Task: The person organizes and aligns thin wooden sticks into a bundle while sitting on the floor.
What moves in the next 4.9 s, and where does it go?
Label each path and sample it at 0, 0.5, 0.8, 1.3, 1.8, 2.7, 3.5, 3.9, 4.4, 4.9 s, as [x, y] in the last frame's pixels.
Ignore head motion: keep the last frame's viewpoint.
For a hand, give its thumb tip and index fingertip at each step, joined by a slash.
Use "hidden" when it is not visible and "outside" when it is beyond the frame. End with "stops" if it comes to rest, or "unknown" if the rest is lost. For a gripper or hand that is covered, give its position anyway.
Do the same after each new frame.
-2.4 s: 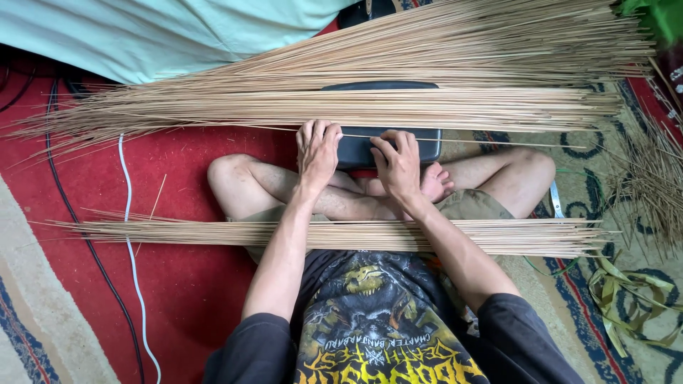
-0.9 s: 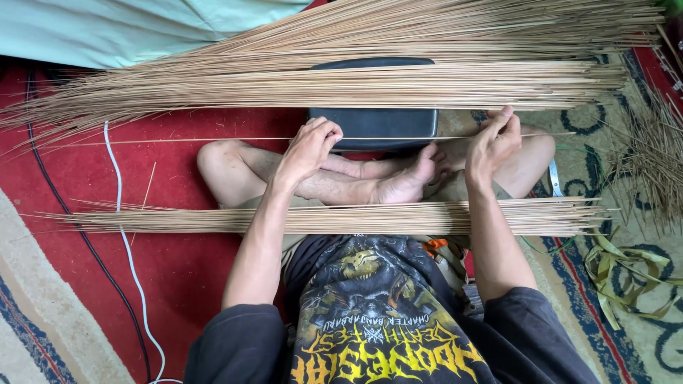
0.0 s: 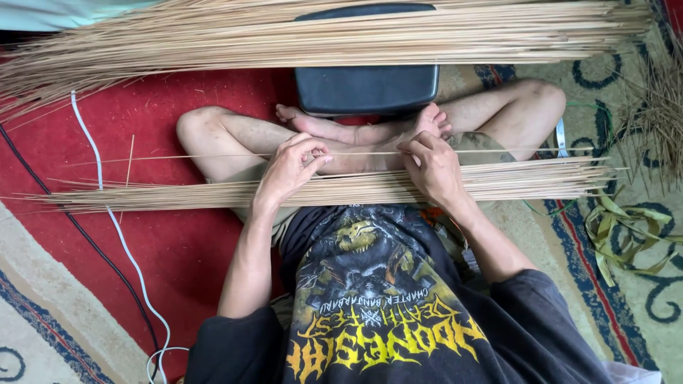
left hand: [328, 159]/[327, 154] [327, 172]/[328, 167] [326, 172]/[326, 170] [324, 174]/[327, 166] [346, 168]/[350, 163] [359, 180]/[357, 184] [365, 179]/[364, 178] [370, 184]/[369, 186] [367, 168]/[370, 174] [369, 179]/[371, 175]
right hand: [401, 156]/[400, 148] [396, 167]/[398, 160] [394, 168]/[395, 165] [386, 180]/[384, 163] [373, 174]/[378, 167] [361, 181]/[373, 172] [361, 184]/[373, 176] [362, 195]/[373, 184] [362, 180]/[375, 172] [369, 188]/[381, 177]

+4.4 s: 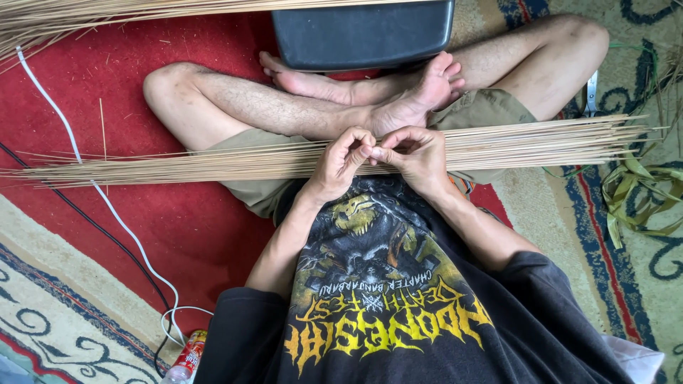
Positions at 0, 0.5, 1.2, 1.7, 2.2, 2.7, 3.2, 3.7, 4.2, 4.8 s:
left hand: [370, 146]/[372, 152] [371, 160]/[374, 155] [373, 163]/[377, 163] [377, 171]/[379, 172] [362, 136]/[355, 135] [286, 76]/[295, 75] [305, 70]/[298, 66] [313, 59]/[303, 56] [303, 27]/[298, 29] [331, 34]/[313, 20]
right hand: [365, 155]/[380, 146] [371, 166]/[385, 153] [372, 172]/[384, 159] [381, 182]/[391, 168] [377, 156]/[385, 148] [430, 88]/[438, 83] [450, 79]/[454, 83] [441, 78]/[447, 74] [430, 64]/[428, 71] [430, 43]/[428, 43]

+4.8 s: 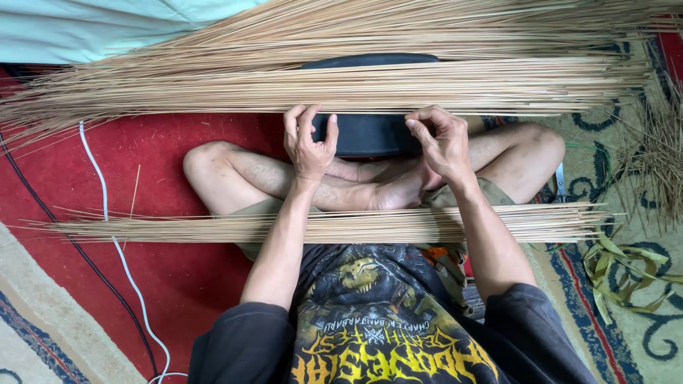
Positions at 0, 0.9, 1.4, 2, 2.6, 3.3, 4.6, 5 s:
thin wooden stick: hidden [309, 106] [298, 124] [293, 168] [299, 201] hidden hidden hidden
slim bundle of wooden sticks: [347, 227] [347, 227] [347, 227] [347, 227] [347, 227] [343, 222] [338, 241] [338, 241]
left hand: [335, 113]/[323, 104] [335, 108]/[331, 107] [338, 122]/[335, 120] [329, 167]/[332, 167] [332, 203]/[336, 204] [325, 215]/[329, 213] [324, 183]/[327, 181] [332, 153]/[337, 154]
right hand: [408, 121]/[406, 121] [400, 119]/[399, 118] [399, 123]/[404, 121] [408, 165]/[412, 162] [424, 205]/[425, 201] [428, 217]/[428, 211] [419, 176]/[415, 174] [414, 139]/[411, 138]

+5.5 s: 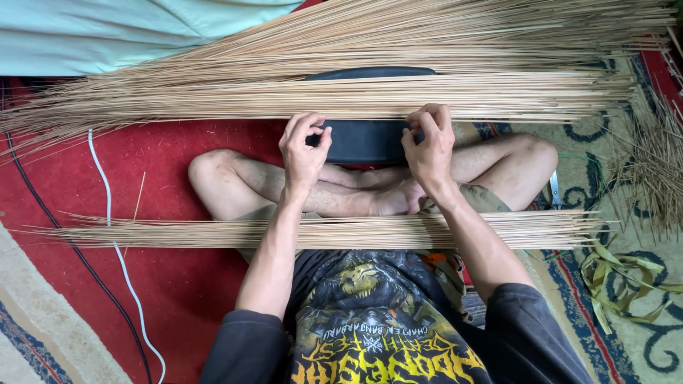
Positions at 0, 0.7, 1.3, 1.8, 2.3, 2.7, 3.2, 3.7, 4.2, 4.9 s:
thin wooden stick: hidden [319, 117] [316, 122] [305, 151] [298, 159] [305, 166] [325, 182] [328, 201] hidden hidden
slim bundle of wooden sticks: [347, 233] [347, 233] [347, 233] [347, 233] [347, 233] [347, 233] [347, 233] [347, 233] [336, 215] [334, 213]
left hand: [328, 127]/[326, 116] [333, 121]/[328, 120] [334, 124]/[332, 123] [335, 153]/[334, 150] [354, 165]/[353, 158] [349, 166]/[351, 165] [314, 155]/[316, 171] [333, 205]/[336, 202] [333, 210]/[336, 208] [336, 210]/[332, 195]
right hand: [407, 131]/[408, 119] [395, 122]/[402, 121] [396, 124]/[404, 125] [396, 152]/[405, 152] [393, 164]/[402, 162] [394, 168]/[401, 165] [397, 182]/[403, 177] [403, 200]/[406, 197] [401, 206]/[407, 201] [395, 208]/[397, 202]

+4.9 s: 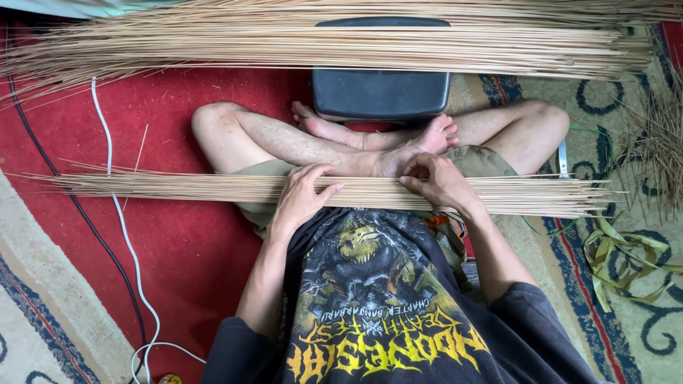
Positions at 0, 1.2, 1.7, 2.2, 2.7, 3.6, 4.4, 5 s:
thin wooden stick: hidden hidden [309, 79] [313, 75] [297, 81] [295, 91] [318, 167] hidden
slim bundle of wooden sticks: [347, 192] [355, 202] [355, 202] [355, 202] [355, 202] [355, 202] [355, 202] [352, 210]
left hand: [341, 185]/[337, 170] [360, 85]/[353, 80] [355, 81]/[359, 77] [359, 80]/[355, 77] [360, 80]/[357, 75] [307, 92]/[306, 86] [289, 169]/[288, 165] [301, 196]/[295, 194]
right hand: [402, 186]/[405, 180] [411, 83]/[417, 81] [409, 76]/[413, 78] [408, 79]/[415, 78] [412, 77]/[416, 73] [447, 86]/[453, 83] [474, 169]/[470, 167] [481, 195]/[472, 189]

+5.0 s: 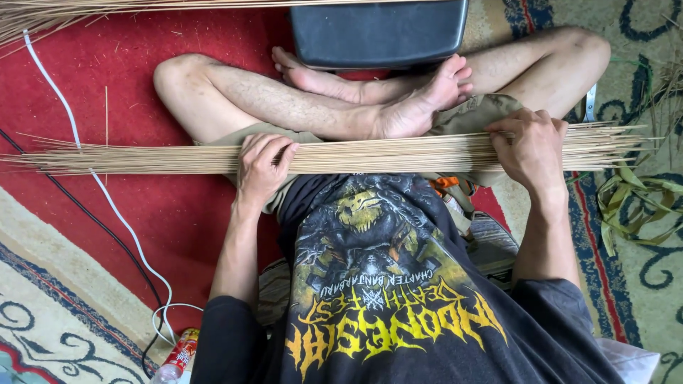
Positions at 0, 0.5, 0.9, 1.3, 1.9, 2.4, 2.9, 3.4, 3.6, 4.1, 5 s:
thin wooden stick: hidden hidden hidden hidden hidden hidden [306, 11] [305, 53] [309, 71] hidden hidden
left hand: [297, 145]/[291, 142] [304, 135]/[297, 132] [322, 79]/[318, 79] [343, 8]/outside outside outside [333, 12]/[330, 7] [300, 53]/[299, 49] [297, 73]/[297, 68] [302, 138]/[301, 134] [306, 151]/[308, 148]
right hand: [499, 138]/[489, 132] [491, 134]/[481, 119] [447, 81]/[448, 68] [441, 2]/outside outside outside [447, 4]/[456, 3] [459, 46]/[469, 45] [457, 65]/[469, 63] [446, 133]/[455, 129] [454, 146]/[455, 144]

